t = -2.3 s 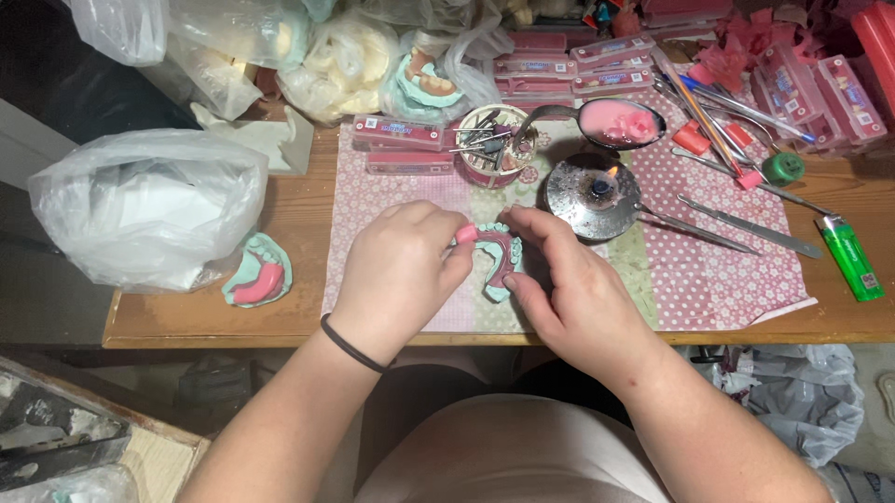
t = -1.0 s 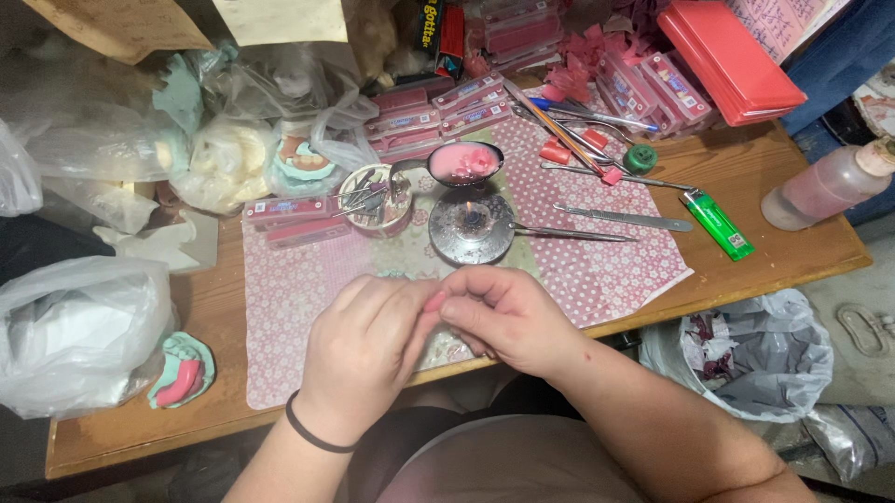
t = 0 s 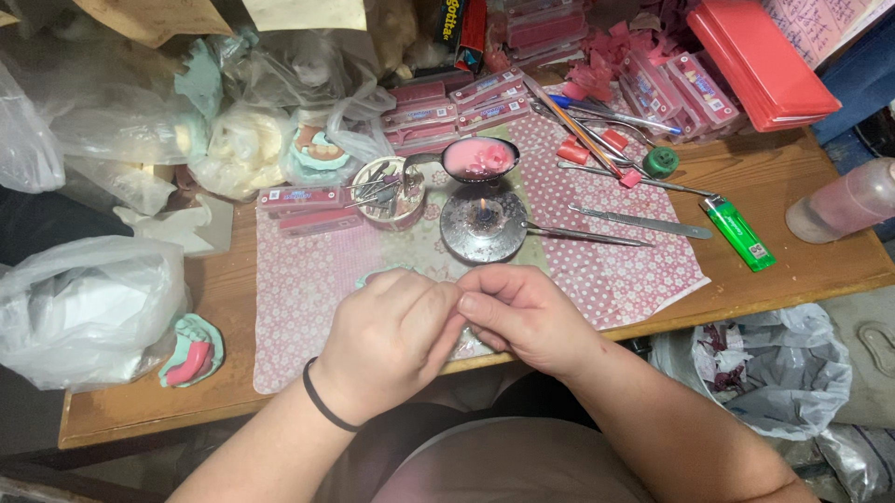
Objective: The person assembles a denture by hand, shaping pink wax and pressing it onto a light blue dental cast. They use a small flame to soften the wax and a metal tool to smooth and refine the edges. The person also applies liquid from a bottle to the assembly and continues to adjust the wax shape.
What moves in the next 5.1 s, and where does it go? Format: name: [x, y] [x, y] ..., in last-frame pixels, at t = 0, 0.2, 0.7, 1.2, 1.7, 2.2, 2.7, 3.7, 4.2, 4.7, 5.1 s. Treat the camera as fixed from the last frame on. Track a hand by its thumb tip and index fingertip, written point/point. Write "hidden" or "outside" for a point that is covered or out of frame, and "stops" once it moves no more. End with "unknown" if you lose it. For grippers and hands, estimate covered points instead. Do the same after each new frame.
light blue dental cast with dark pink base: [372, 277] [372, 277] [372, 277] [372, 277] [372, 277] [372, 277] [372, 277] [372, 277] [372, 277] [356, 353] [379, 347]
small pink wax block: hidden hidden [450, 302] [451, 301] [455, 300] [458, 300] [437, 307] [499, 208] [380, 304] [393, 301] [393, 299]
left hand: [462, 307]/[451, 306] [456, 310]/[436, 318] [459, 306]/[451, 302] [466, 299]/[456, 291] [465, 301]/[459, 298] [459, 302]/[458, 298] [440, 317]/[432, 310] [431, 353]/[377, 258] [422, 356]/[369, 266] [385, 310]/[388, 295] [387, 309]/[388, 292]
right hand: [460, 300]/[456, 320] [459, 301]/[450, 320] [462, 291]/[449, 305] [466, 288]/[451, 305] [464, 291]/[450, 314] [470, 286]/[457, 303] [460, 315]/[446, 289] [507, 210]/[508, 194] [393, 303]/[381, 294] [395, 313]/[396, 293] [396, 306]/[396, 296]

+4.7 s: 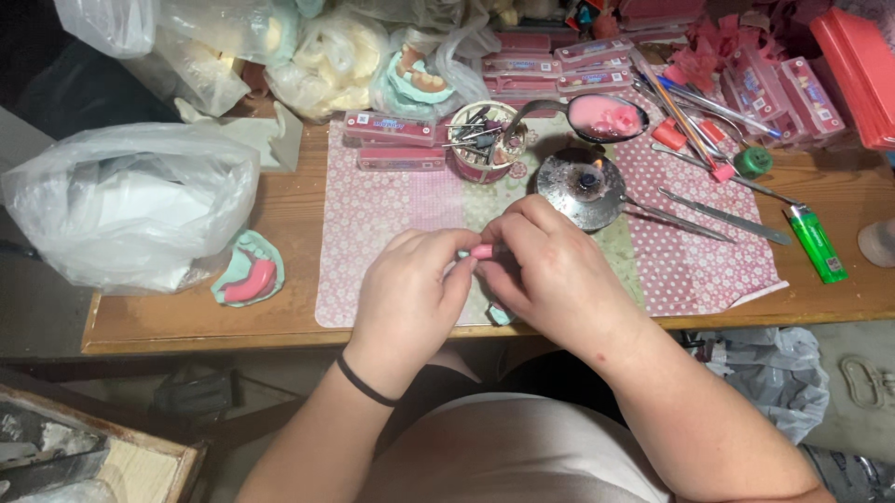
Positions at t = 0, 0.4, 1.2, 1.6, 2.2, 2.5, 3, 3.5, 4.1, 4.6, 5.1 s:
light blue dental cast with dark pink base: [492, 291] [495, 291] [494, 291] [506, 277] [506, 277] [488, 251] [497, 250] [502, 241] [493, 248] [489, 245] [496, 232]
small pink wax block: [481, 251] [480, 250] [479, 250] [482, 247] [482, 247] [478, 215] [486, 215] [491, 212] [483, 213] [480, 210] [484, 204]
red-orange wax piece: [668, 134] [668, 134] [668, 134] [668, 134] [668, 134] [668, 134] [668, 134] [668, 134] [662, 136] [659, 136] [603, 173]
left hand: [470, 260]/[475, 245] [470, 260]/[472, 243] [477, 253]/[473, 246] [473, 263]/[469, 220] [504, 327]/[454, 272] [468, 298]/[425, 259] [474, 293]/[441, 259] [478, 288]/[457, 264] [467, 293]/[443, 270] [463, 289]/[439, 267] [480, 283]/[456, 247]
right hand: [484, 264]/[489, 244] [487, 257]/[488, 246] [485, 257]/[491, 257] [516, 262]/[505, 226] [541, 295]/[559, 271] [665, 246]/[666, 244] [726, 187]/[724, 165] [730, 178]/[745, 163] [658, 145]/[665, 131] [655, 140]/[683, 148] [769, 157]/[779, 143]

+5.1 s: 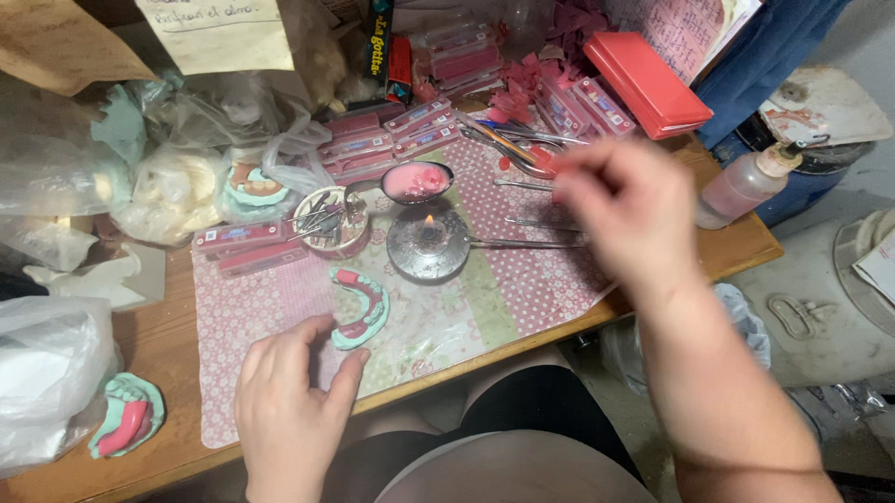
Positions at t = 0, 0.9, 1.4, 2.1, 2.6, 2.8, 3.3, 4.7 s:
red-orange wax piece: [453, 217] [328, 343] [346, 329] [372, 338] [491, 299] [492, 295] [494, 287] [501, 283]
flat metal scalpel: [543, 224] [543, 224] [543, 224] [543, 224] [543, 224] [557, 229] [562, 282] [524, 305]
left hand: [360, 353]/[327, 327] [326, 354]/[317, 345] [348, 338]/[339, 323] [365, 346]/[362, 335] [483, 305]/[472, 293] [481, 300]/[474, 298] stops
right hand: [559, 176]/[559, 164] [390, 350]/[378, 312] [359, 332]/[346, 318] [381, 342]/[365, 327] [592, 227]/[578, 223] [594, 235]/[573, 224] [566, 289]/[560, 266] [560, 329]/[523, 295]

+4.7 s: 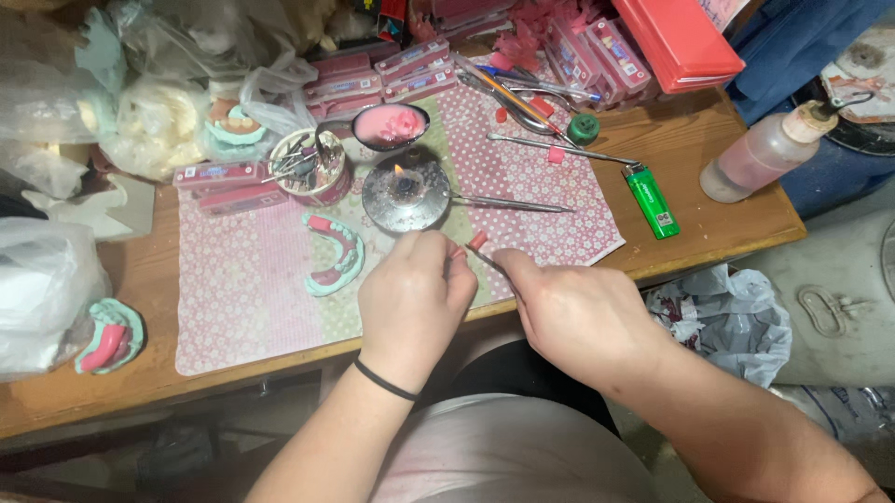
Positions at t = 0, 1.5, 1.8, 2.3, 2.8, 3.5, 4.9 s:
flat metal scalpel: [496, 267] [570, 179] stops
left hand: [455, 258]/[445, 260] [477, 274]/[462, 283] [478, 274]/[461, 283] [479, 277]/[462, 283] [478, 278]/[462, 284] [479, 280]/[464, 284] [459, 291]/[452, 260]
right hand: [535, 295]/[503, 258] [552, 169]/[555, 156] [556, 169]/[555, 160] [562, 102]/[540, 97] [551, 89]/[546, 90] [486, 108]/[494, 94] [452, 298]/[455, 292]

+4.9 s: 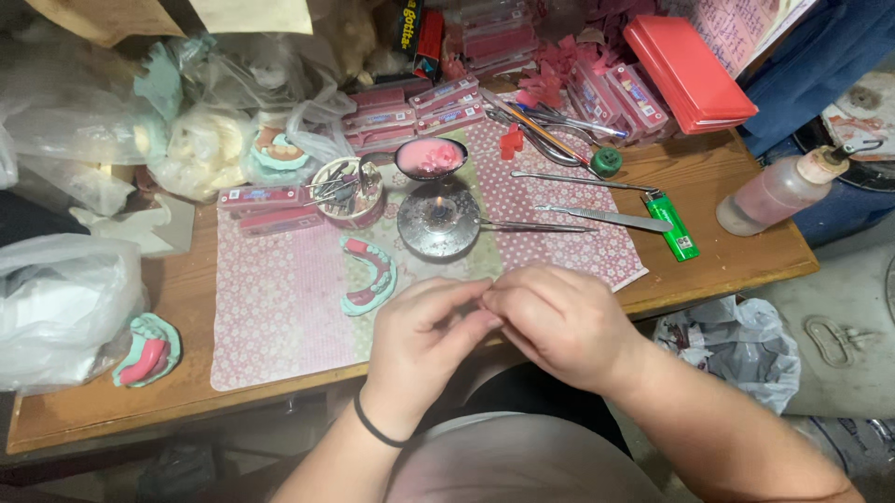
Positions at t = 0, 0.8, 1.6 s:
left hand: [495, 312]/[490, 283] [466, 313]/[464, 301] [474, 295]/[473, 279]
right hand: [489, 319]/[491, 314] [468, 306]/[454, 324] [476, 283]/[469, 310]

